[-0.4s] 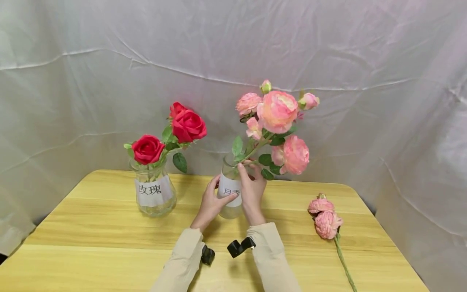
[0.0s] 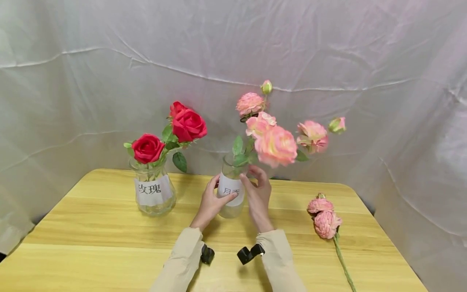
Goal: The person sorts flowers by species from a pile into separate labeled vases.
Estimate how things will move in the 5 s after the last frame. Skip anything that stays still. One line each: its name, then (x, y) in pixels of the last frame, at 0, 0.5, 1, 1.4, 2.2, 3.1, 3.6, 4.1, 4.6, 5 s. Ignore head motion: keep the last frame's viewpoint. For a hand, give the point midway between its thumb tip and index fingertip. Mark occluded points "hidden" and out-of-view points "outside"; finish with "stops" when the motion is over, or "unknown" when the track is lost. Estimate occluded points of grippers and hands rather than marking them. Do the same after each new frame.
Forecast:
pink rose stem with bud: (328, 225) (328, 225) (328, 225) (328, 225) (328, 225) (326, 226) (326, 225) (320, 219) (328, 207) (339, 198)
right hand: (247, 171) (269, 181) (300, 187) (325, 197) (346, 232) (338, 246) (338, 245) (333, 239) (331, 229) (331, 221)

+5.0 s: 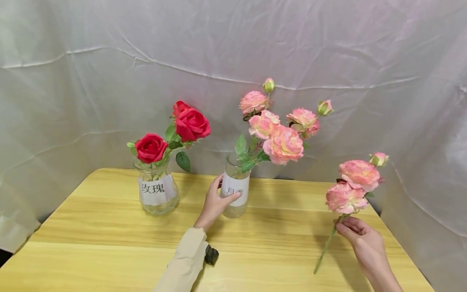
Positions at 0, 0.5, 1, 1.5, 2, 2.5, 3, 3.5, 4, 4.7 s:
pink rose stem with bud: (347, 199) (343, 188) (342, 170) (330, 139) (327, 127) (321, 126) (307, 128) (288, 131) (266, 135) hidden
right hand: (336, 221) (330, 210) (317, 193) (300, 172) (286, 153) (287, 144) (281, 146) (266, 149) (251, 157) unknown

